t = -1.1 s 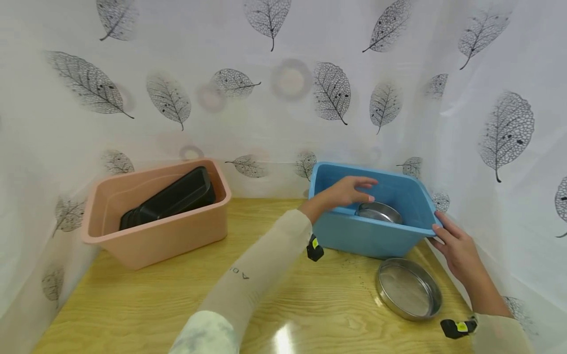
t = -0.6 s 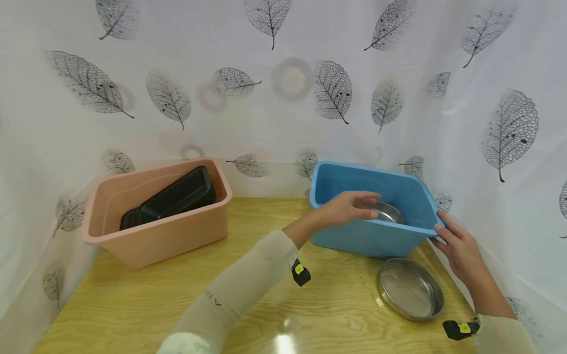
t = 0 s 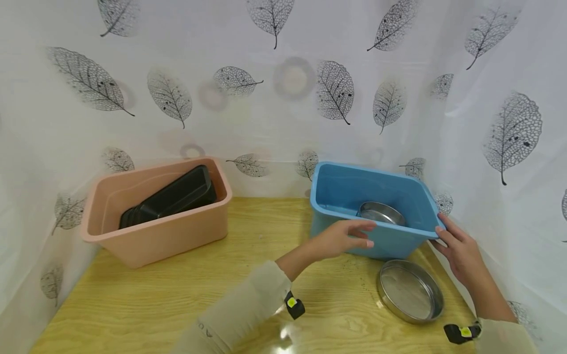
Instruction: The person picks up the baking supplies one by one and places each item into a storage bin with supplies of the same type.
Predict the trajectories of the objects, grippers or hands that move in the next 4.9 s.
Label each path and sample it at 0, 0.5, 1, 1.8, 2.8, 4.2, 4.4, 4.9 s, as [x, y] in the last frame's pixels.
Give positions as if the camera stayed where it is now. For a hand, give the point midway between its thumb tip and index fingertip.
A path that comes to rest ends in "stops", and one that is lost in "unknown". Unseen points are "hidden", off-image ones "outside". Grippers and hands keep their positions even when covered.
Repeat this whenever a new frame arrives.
left hand: [376, 234] [375, 248] [376, 254] [395, 270] [396, 276] [385, 266] [382, 263] [388, 253]

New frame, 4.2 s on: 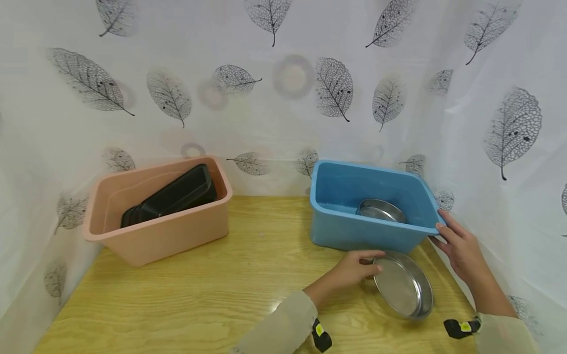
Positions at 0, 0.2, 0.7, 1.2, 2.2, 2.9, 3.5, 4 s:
round metal sieve: [403, 285] [402, 284] [415, 278] [415, 244] [388, 191] [378, 203] [385, 208] [385, 208]
left hand: [385, 263] [382, 260] [388, 250] [385, 219] [371, 174] [373, 188] [373, 186] [366, 182]

